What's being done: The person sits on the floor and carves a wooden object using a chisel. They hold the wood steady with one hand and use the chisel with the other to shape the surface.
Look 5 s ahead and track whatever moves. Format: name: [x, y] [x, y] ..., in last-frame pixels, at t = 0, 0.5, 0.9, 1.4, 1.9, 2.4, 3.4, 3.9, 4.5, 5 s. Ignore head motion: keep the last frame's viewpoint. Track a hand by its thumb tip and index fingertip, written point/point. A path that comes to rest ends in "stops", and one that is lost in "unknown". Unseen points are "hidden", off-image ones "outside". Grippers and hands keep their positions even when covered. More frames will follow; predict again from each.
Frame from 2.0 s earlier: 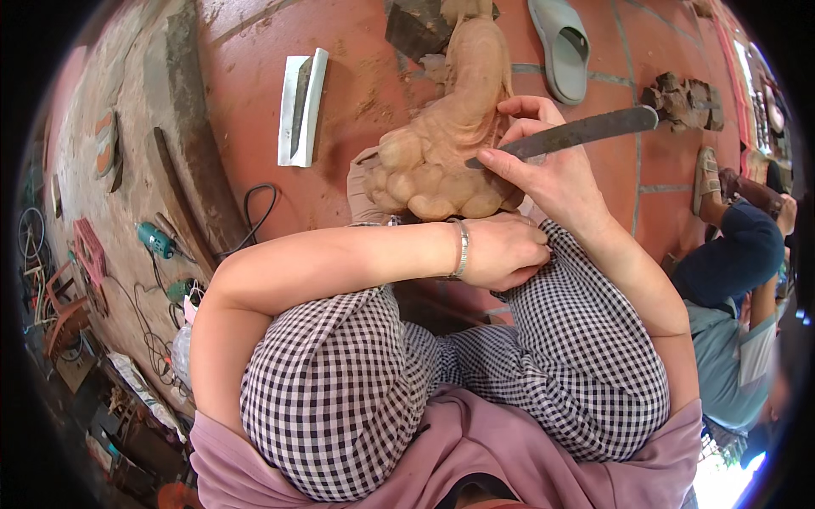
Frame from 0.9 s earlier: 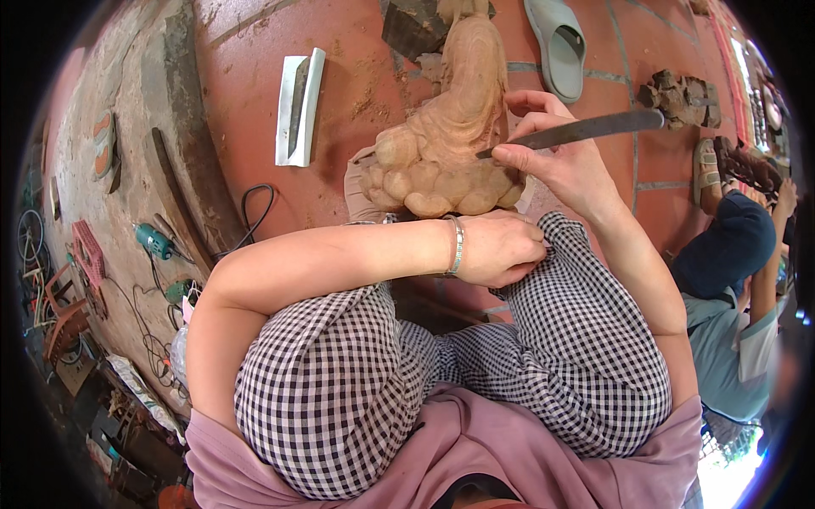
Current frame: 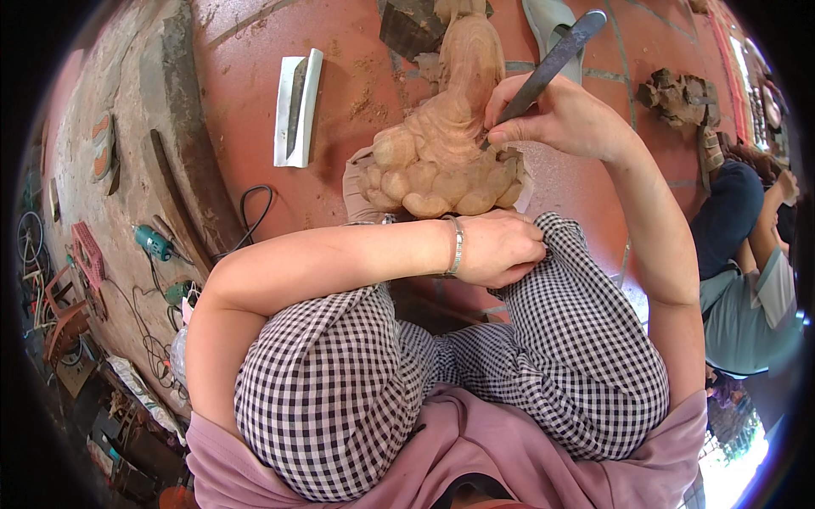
flat dark metal chisel: [545, 74] [541, 80] [588, 94] [577, 151] [556, 161] [571, 159] [573, 150] [582, 134] [595, 98] [597, 103]
right hand: [493, 140]/[495, 127] [489, 141]/[491, 132] [503, 127]/[510, 113] [494, 160]/[499, 148] [479, 160]/[489, 150] [487, 163]/[501, 156] [498, 160]/[502, 149] [509, 147]/[514, 136] [541, 90]/[540, 115] [544, 95]/[544, 118]

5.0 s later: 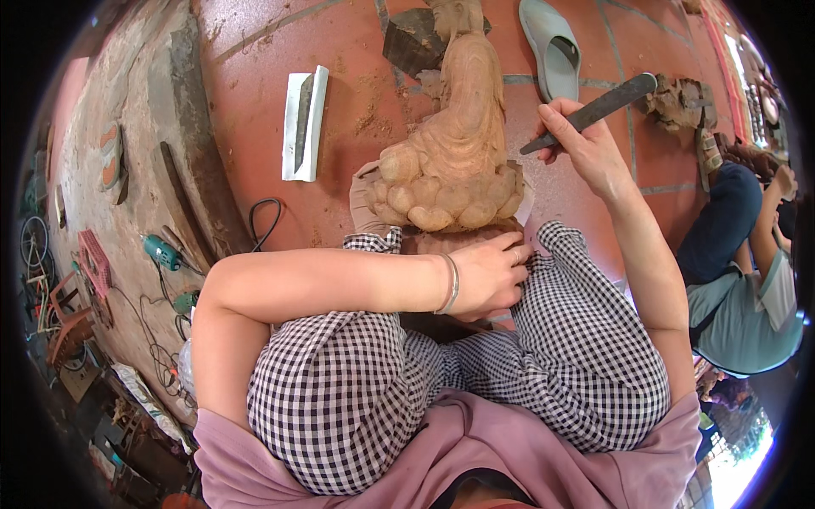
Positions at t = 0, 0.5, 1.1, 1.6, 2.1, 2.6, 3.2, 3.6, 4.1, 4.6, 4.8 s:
flat dark metal chisel: [591, 113] [588, 116] [585, 106] [581, 106] [574, 126] [526, 238] [531, 222] [532, 221] [566, 132] [565, 103] [564, 118]
left hand: [492, 311]/[502, 291] [490, 306]/[497, 294] [477, 302]/[482, 293] [478, 303]/[480, 293] [487, 304]/[487, 292] [495, 303]/[497, 291] [503, 302]/[501, 291] stops
right hand: [540, 108]/[541, 130] [532, 124]/[537, 129] [528, 128]/[533, 123] [526, 128]/[531, 123] [510, 138]/[511, 127] [489, 189]/[492, 170] [500, 180]/[499, 159] [497, 184]/[494, 166] [510, 139]/[506, 127] [510, 128]/[507, 120] [509, 136]/[503, 124]

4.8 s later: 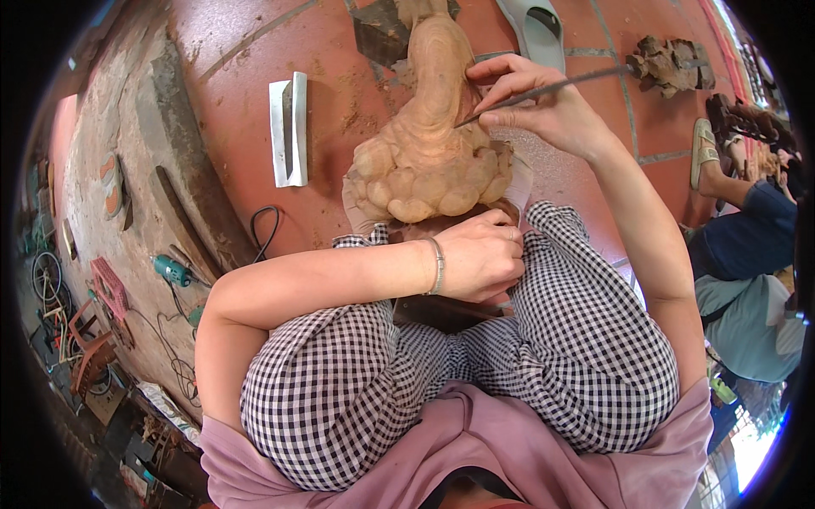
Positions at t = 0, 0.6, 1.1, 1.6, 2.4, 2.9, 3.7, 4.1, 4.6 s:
flat dark metal chisel: [545, 90] [556, 67] [542, 101] [510, 69] [465, 182] [461, 186] [467, 178] [464, 193] [467, 179]
carved wooden statue: [430, 122] [430, 122] [417, 116] [415, 116] [410, 121] stops
left hand: [504, 285]/[500, 276] [499, 286]/[497, 277] [461, 300]/[448, 289] [469, 299]/[453, 288] [503, 246]/[501, 232] [521, 237]/[489, 228] [515, 230]/[499, 229] [513, 234]/[493, 241] [511, 235]/[497, 234]
right hand: [489, 116]/[482, 105] [497, 74]/[495, 74] [478, 106]/[479, 93] [451, 101]/[453, 94] [450, 168]/[434, 124] [445, 156]/[435, 111] [451, 160]/[435, 112] [446, 171]/[430, 126] [452, 168]/[435, 116]

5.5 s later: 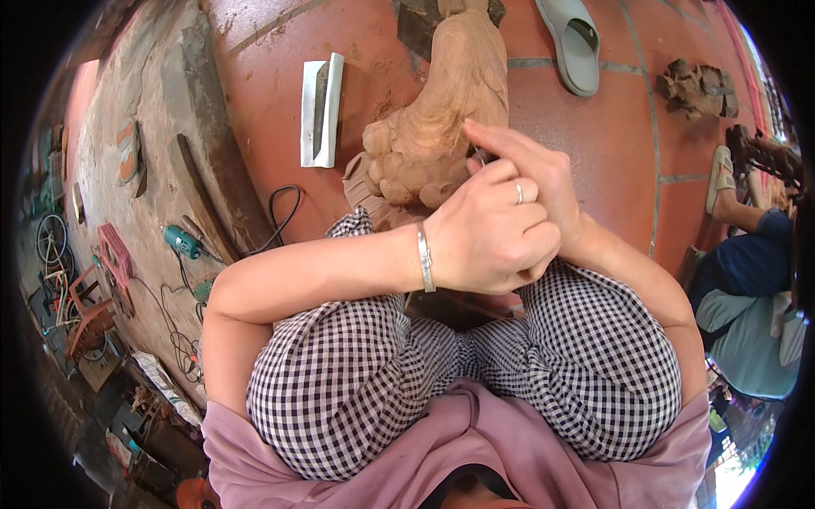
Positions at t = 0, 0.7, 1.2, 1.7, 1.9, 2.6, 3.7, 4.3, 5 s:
flat dark metal chisel: [499, 193] [457, 228] [440, 222] [437, 224] [425, 227] [430, 223] [516, 185] [525, 159] [531, 145]
left hand: [540, 255]/[525, 252] [498, 274]/[461, 269] [477, 275]/[437, 268] [477, 270]/[435, 267] [468, 272]/[423, 267] [466, 266]/[417, 259] [532, 294]/[582, 285] [478, 292]/[494, 278] [482, 289]/[494, 278]
right hand: [485, 184]/[471, 134] [470, 189]/[456, 149] [459, 196]/[450, 152] [460, 194]/[446, 149] [457, 201]/[434, 148] [466, 214]/[440, 144] [473, 175]/[474, 144] [470, 156]/[468, 142] [478, 151]/[475, 139]

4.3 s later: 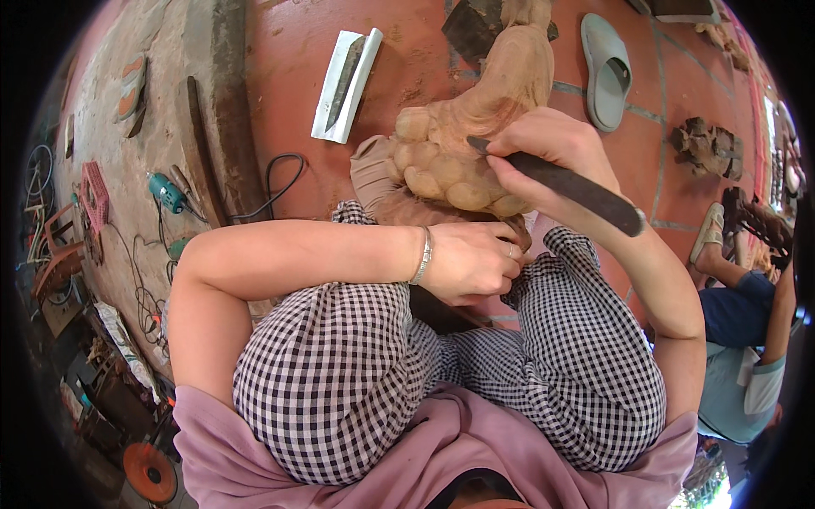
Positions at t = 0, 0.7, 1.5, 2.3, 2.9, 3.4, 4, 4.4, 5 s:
flat dark metal chisel: [558, 179] [565, 168] [560, 168] [542, 160] [559, 164] [564, 160] [538, 175] [518, 171] [520, 170]
left hand: [473, 299]/[491, 286] [478, 296]/[491, 286] [479, 294]/[492, 285] [480, 295]/[494, 286] [481, 294]/[496, 286] [481, 291]/[495, 284] [486, 287]/[494, 280] [487, 289]/[492, 282] [495, 289]/[491, 282]
right hand: [505, 164]/[506, 151] [513, 161]/[513, 149] [492, 155]/[501, 143] [487, 152]/[497, 139] [501, 156]/[504, 144] [502, 157]/[503, 142] [487, 162]/[501, 154] [476, 164]/[488, 156] [476, 163]/[488, 154]

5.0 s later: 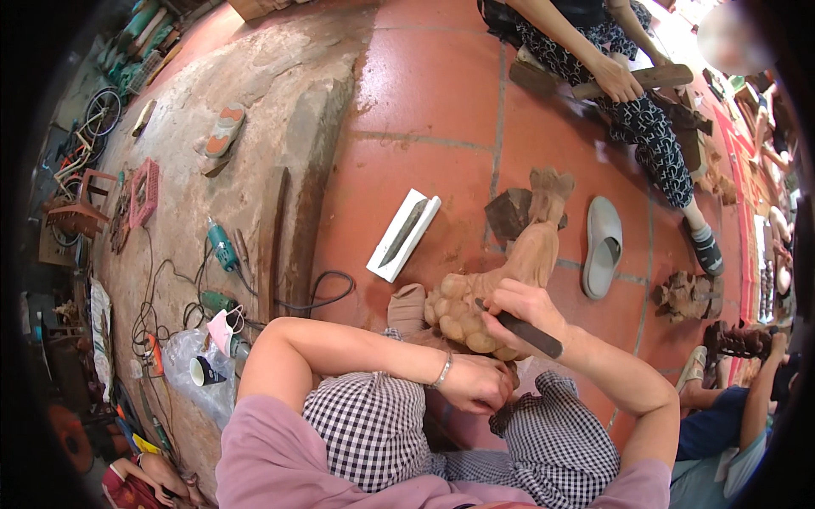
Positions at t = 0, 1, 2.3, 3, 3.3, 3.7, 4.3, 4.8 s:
flat dark metal chisel: [520, 327] [526, 330] [535, 339] [542, 338] [542, 338] [543, 341] [536, 335] [546, 333]
left hand: [486, 415]/[483, 410] [487, 416]/[485, 408] [501, 417]/[499, 410] [504, 416]/[501, 407] stops
right hand: [491, 319]/[500, 315] [494, 321]/[504, 316] [505, 328]/[513, 324] [510, 329]/[520, 324] stops

